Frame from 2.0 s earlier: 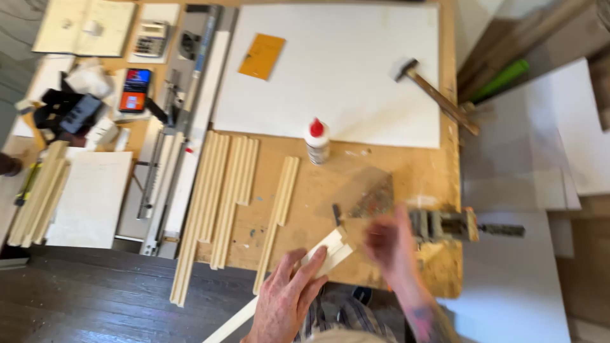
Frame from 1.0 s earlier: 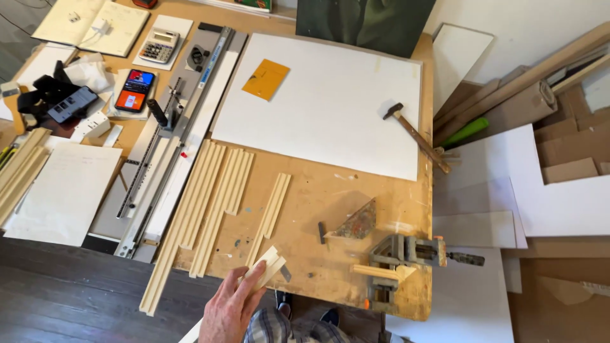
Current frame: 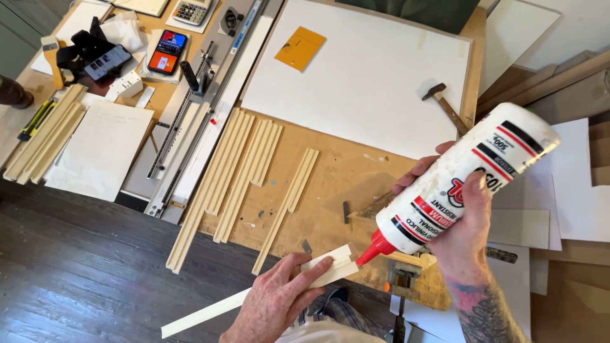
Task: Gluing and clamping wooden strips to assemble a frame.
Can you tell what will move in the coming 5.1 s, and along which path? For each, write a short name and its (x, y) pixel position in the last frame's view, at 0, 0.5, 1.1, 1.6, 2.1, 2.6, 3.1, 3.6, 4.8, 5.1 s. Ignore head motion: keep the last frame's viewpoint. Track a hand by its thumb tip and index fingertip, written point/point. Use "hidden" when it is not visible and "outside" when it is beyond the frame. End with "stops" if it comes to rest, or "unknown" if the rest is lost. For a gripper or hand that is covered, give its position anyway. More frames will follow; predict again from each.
white glue bottle with red nozzle: (462, 183) (485, 186) (498, 188) (508, 191) (506, 195) (496, 191) (491, 185) (473, 172) (344, 134) (344, 134)
long wooden moulding strip: (259, 296) (266, 296) (267, 297) (269, 299) (270, 300) (271, 302) (271, 303) (267, 303) (222, 295) (256, 289)
short wooden moulding strip: (322, 260) (329, 262) (331, 263) (332, 265) (333, 266) (335, 269) (335, 272) (329, 273) (273, 255) (313, 264)
left hand: (320, 289)/(328, 261) (327, 293)/(335, 263) (329, 294)/(336, 265) (332, 296)/(337, 267) (332, 297)/(339, 269) (333, 300)/(341, 270) (333, 304)/(341, 274) (329, 304)/(336, 274) (274, 279)/(278, 251) (305, 294)/(315, 265)
right hand: (473, 179)/(438, 155) (495, 187)/(453, 158) (507, 196)/(460, 160) (512, 203)/(466, 161) (508, 208)/(462, 166) (496, 195)/(454, 163) (494, 187)/(451, 156) (477, 175)/(439, 148) (331, 147)/(328, 146) (373, 238)/(351, 222)

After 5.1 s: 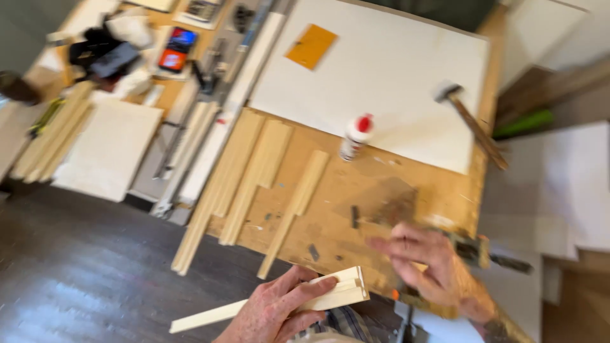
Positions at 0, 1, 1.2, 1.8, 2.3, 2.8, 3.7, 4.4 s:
long wooden moulding strip: (270, 306) outside outside outside outside outside outside outside
short wooden moulding strip: (329, 280) (425, 339) (424, 340) (420, 338) (419, 335) (410, 323) (420, 337) outside
left hand: (320, 312)/(331, 282) outside outside outside/(424, 342) outside/(426, 339) outside/(419, 329) outside/(422, 338) outside
right hand: (393, 256)/(370, 240) (497, 341)/(490, 329) outside/(481, 342) outside outside outside outside outside/(473, 332)

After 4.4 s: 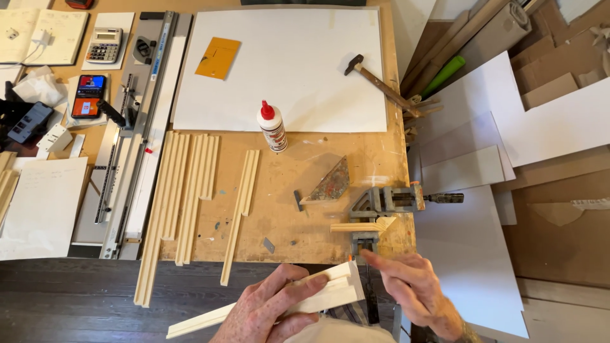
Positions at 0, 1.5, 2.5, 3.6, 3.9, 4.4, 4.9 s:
long wooden moulding strip: (265, 308) (351, 249) (388, 209) (394, 159) (384, 144) (379, 141) (375, 141)
short wooden moulding strip: (322, 276) (395, 291) (407, 255) (355, 219) (341, 217) stops
small dark metal bar: (298, 200) (298, 200) (243, 214) (217, 219) stops
left hand: (313, 315)/(321, 278) (410, 294)/(406, 298) (251, 222)/(246, 199) (358, 223)/(368, 218) (345, 217)/(353, 213) (354, 223)/(351, 216) (353, 225)/(354, 213)
right hand: (391, 274)/(369, 255) (366, 264)/(348, 226) (394, 223)/(387, 185) (388, 161)/(404, 139) (383, 148)/(396, 126) (379, 146)/(389, 126) (375, 144)/(382, 122)

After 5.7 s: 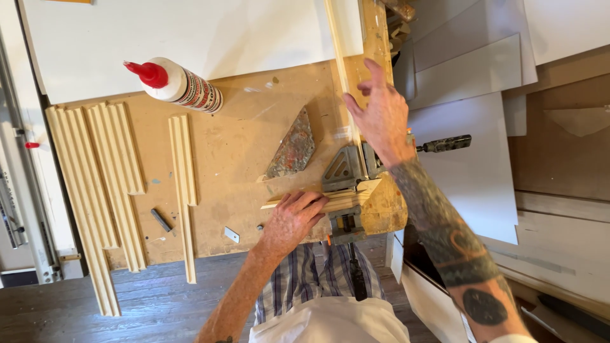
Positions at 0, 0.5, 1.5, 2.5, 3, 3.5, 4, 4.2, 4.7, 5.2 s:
small grey metal blade: (232, 234) (232, 234) hidden hidden (359, 257) (366, 251) (366, 260) (366, 237) (366, 192) (367, 200)
left hand: (321, 215)/(326, 200) (315, 215)/(322, 203) (232, 247)/(233, 241) (327, 267)/(327, 258) (353, 268)/(352, 256) (358, 264)/(364, 260) (357, 262)/(367, 263) (354, 256)/(353, 246) (332, 214)/(340, 204) (331, 214)/(340, 204)
right hand: (345, 93)/(368, 61) (404, 186)/(421, 162) (349, 284)/(337, 257) (406, 252)/(381, 252) (368, 278)/(370, 251) (370, 261)/(369, 259) (371, 272)/(373, 267) (377, 249)/(374, 240) (373, 200)/(370, 197) (371, 201)/(369, 199)

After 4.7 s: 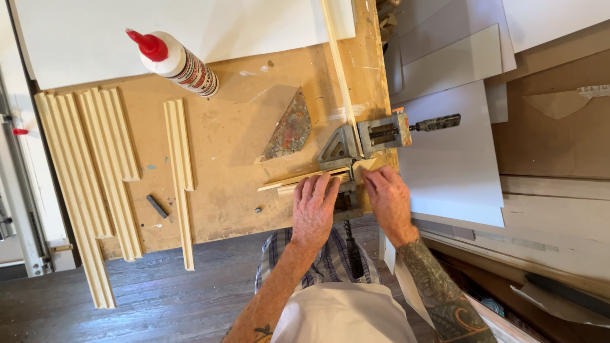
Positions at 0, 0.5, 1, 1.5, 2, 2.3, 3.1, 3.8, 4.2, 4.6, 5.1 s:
short wooden moulding strip: (304, 178) (303, 178) (303, 179) (300, 181) (294, 186) (294, 186) (302, 179) (312, 177) (315, 180) stops
small grey metal blade: (359, 172) (361, 179) (363, 186) (365, 194) (280, 259) (219, 228) (212, 216) stops
short wooden spacer block: (311, 185) (311, 185) (311, 185) (311, 185) (311, 185) (311, 185) (311, 185) (334, 184) (333, 186) (332, 186) (337, 186)
left hand: (328, 191)/(337, 180) (327, 190)/(337, 180) (327, 193)/(336, 182) (346, 207)/(341, 188) (227, 260)/(229, 257) (189, 301)/(205, 323) (306, 200)/(307, 191) (331, 194)/(319, 173) (320, 197)/(324, 178) (317, 194)/(326, 176) (289, 142)/(285, 123)
right hand: (367, 178)/(364, 176) (365, 179)/(363, 179) (361, 186)/(356, 181) (369, 198)/(369, 192) (286, 263)/(279, 259) (217, 230)/(213, 230) (349, 102)/(358, 87) (341, 97)/(348, 83) (345, 103)/(347, 86) (342, 103)/(348, 88) (344, 95)/(349, 84)

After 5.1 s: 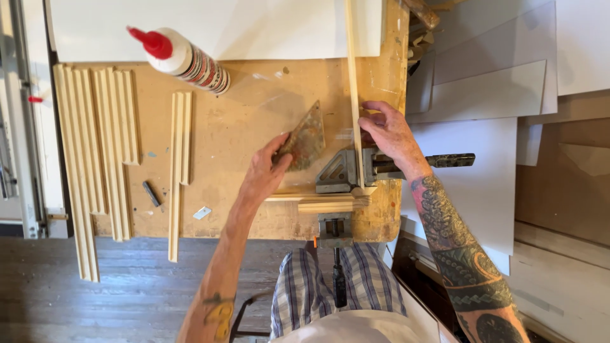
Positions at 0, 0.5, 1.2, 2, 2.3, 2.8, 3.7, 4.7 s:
paint-stained triangular plate: (305, 142) (341, 167) (341, 169) (339, 176) (339, 176) (339, 176) (341, 171) (344, 173)
left hand: (291, 156)/(291, 135) (324, 179)/(328, 149) (326, 183)/(331, 154) (285, 219)/(281, 190) (271, 208)/(282, 200) (289, 213)/(298, 191) (329, 215)/(341, 206) (330, 217)/(342, 210)
right hand: (357, 117)/(366, 105) (357, 119)/(366, 105) (362, 123)/(361, 107) (369, 283)/(370, 266) (339, 294)/(351, 273) (329, 295)/(346, 276) (327, 292)/(336, 281) (336, 287)/(329, 282)

